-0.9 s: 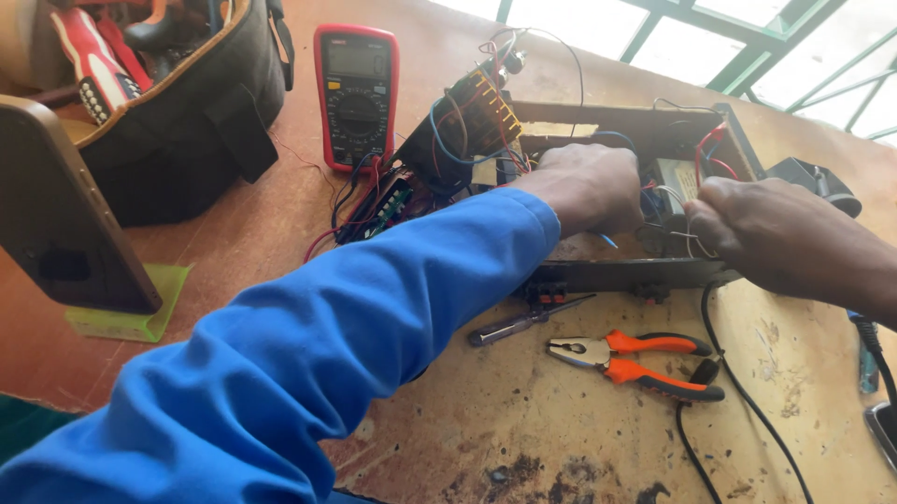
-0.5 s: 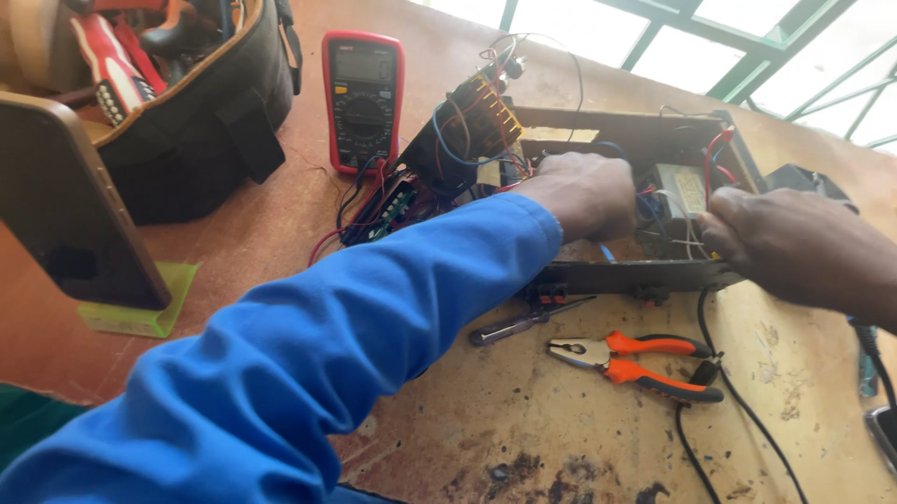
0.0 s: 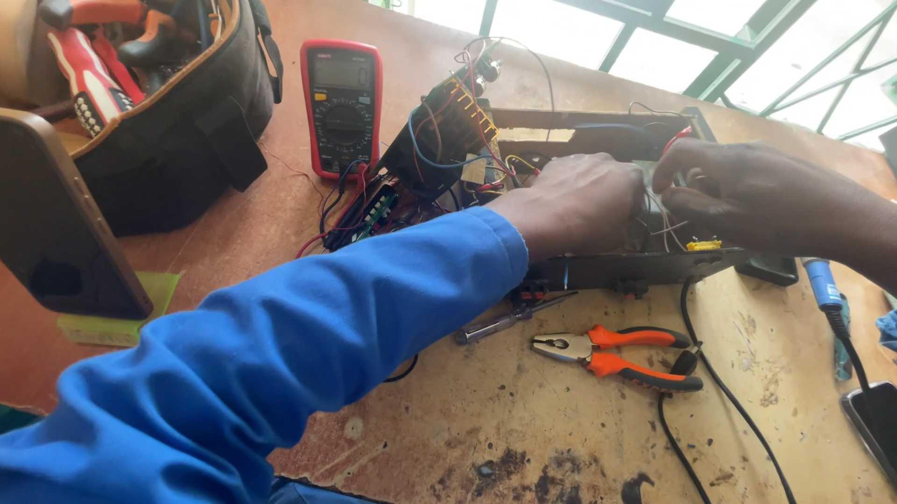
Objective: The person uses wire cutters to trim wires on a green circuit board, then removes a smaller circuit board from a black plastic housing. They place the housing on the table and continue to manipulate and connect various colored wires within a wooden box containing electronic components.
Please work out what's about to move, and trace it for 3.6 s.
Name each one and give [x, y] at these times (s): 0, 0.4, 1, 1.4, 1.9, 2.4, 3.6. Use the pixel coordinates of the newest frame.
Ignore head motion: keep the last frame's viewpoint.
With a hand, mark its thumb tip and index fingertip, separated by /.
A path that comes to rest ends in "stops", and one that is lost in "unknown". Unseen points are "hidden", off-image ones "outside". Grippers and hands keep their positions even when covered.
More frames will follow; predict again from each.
thin blue wire: [617, 189] [608, 226] [607, 205] [600, 184] [587, 185] [592, 190] [697, 217]
left hand: [626, 233]/[622, 221] [664, 226]/[633, 217] [623, 230]/[615, 225] [610, 231]/[606, 226] [604, 226]/[589, 238] [590, 238]/[589, 241] [641, 324]/[625, 298]
right hand: [667, 198]/[680, 211] [670, 228]/[687, 245] [629, 232]/[693, 247] [645, 231]/[699, 251] [654, 236]/[699, 257] [651, 235]/[674, 267] [708, 200]/[703, 199]

